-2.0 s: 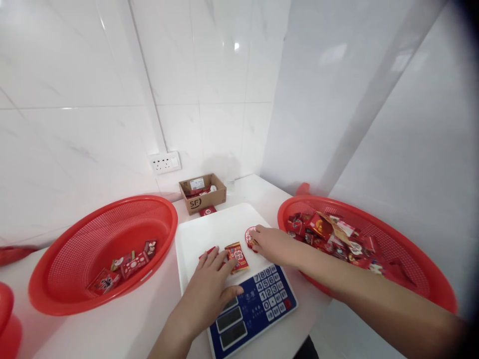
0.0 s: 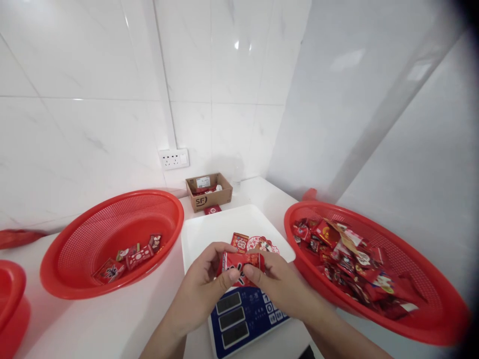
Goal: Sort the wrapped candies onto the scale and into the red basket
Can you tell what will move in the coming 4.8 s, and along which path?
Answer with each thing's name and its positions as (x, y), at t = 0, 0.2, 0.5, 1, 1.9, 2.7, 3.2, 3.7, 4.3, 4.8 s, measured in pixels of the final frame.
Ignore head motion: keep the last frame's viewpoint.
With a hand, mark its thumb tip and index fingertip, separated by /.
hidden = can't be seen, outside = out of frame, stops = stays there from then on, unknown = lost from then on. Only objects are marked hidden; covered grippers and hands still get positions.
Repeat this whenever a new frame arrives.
round red-and-white cartoon candy packet: (260, 246) (260, 246) (260, 246) (260, 246) (240, 244) stops
red candy with black lettering: (241, 265) (242, 267) (238, 269) (240, 265) (224, 258) (217, 253) (220, 256) stops
left hand: (241, 266)/(237, 255) (241, 267)/(240, 268) (238, 264)/(238, 275) (238, 258)/(236, 274) (227, 264)/(233, 248) (222, 253)/(221, 243) (226, 256)/(226, 246) (225, 257)/(227, 248) stops
right hand: (240, 263)/(243, 276) (239, 267)/(243, 278) (232, 275)/(246, 283) (232, 269)/(244, 278) (239, 252)/(235, 247) (343, 290)/(322, 268) (321, 242)/(311, 234) (318, 228)/(327, 237) (326, 223)/(316, 219) (304, 262)/(293, 248)

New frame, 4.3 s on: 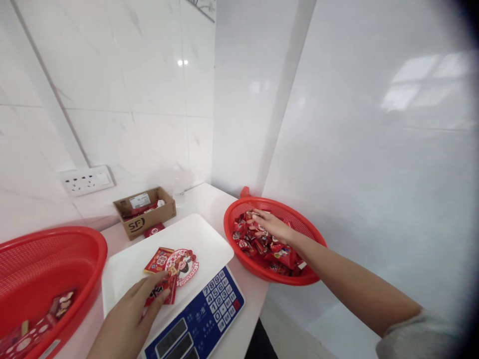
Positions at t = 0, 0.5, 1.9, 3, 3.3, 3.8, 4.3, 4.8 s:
red candy with black lettering: (155, 292) (155, 292) (157, 291) (133, 296) (133, 296) (141, 293) hidden hidden
red candy with white pattern: hidden hidden (254, 220) (138, 311) (140, 312) (196, 248) (191, 256) (169, 262)
left hand: (162, 288)/(168, 277) (161, 289)/(168, 277) (163, 288)/(169, 274) (165, 302)/(179, 275) (167, 304)/(184, 283) (154, 282)/(148, 265) (174, 303)/(183, 284) (163, 303)/(177, 288)
right hand: (252, 218)/(246, 216) (244, 257)/(235, 247) (253, 220)/(253, 213) (160, 321)/(172, 308) (162, 325)/(174, 313) (200, 250)/(207, 253) (199, 256)/(196, 254) (183, 279)/(169, 279)

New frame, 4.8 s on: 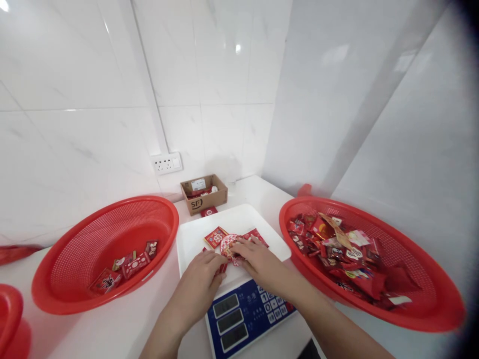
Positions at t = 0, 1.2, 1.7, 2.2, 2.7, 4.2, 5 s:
round red-and-white cartoon candy packet: (232, 245) (233, 264) stops
dark red nougat candy: hidden hidden (244, 266) (245, 296) (248, 300) (257, 256) (255, 251)
left hand: (223, 272)/(235, 265) (224, 270)/(232, 255) (239, 275)/(238, 275) (249, 294)/(244, 308) (250, 300)/(236, 321) (230, 279)/(240, 269) (223, 271)/(228, 256)
right hand: (239, 258)/(227, 254) (242, 252)/(230, 246) (238, 272)/(233, 248) (238, 322)/(242, 311) (240, 327)/(249, 320) (263, 256)/(262, 260) (254, 258)/(246, 247)

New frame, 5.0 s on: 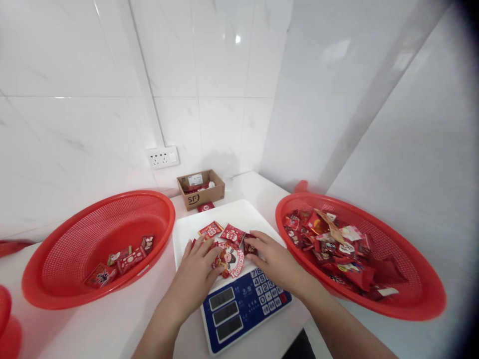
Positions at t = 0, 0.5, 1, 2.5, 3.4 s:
left hand: (219, 265)/(224, 250) (214, 259)/(218, 246) (215, 259)/(219, 247) (213, 257)/(217, 245) (212, 258)/(215, 244)
right hand: (250, 252)/(242, 241) (261, 248)/(252, 239) (309, 231)/(296, 229) (316, 263)/(300, 260) (313, 220)/(316, 225)

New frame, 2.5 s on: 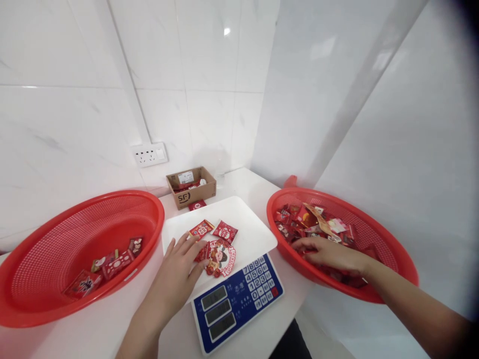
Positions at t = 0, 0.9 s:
right hand: (305, 257)/(290, 254) (302, 215)/(305, 220)

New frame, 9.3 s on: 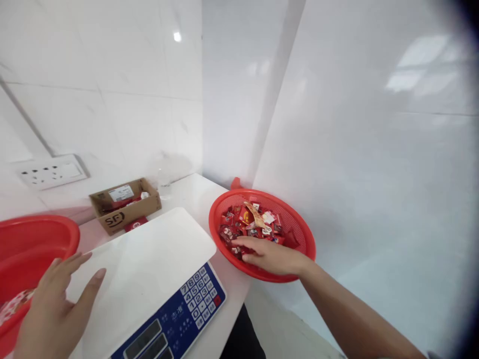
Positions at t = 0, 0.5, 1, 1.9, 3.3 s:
red candy with black-and-white label: hidden hidden hidden (135, 288) (120, 303)
small maroon candy: hidden hidden (233, 243) (136, 264) (141, 287)
right hand: (243, 258)/(229, 243) (233, 261)/(220, 238) (231, 249)/(232, 247) (142, 255)/(143, 252) (163, 281)/(139, 290)

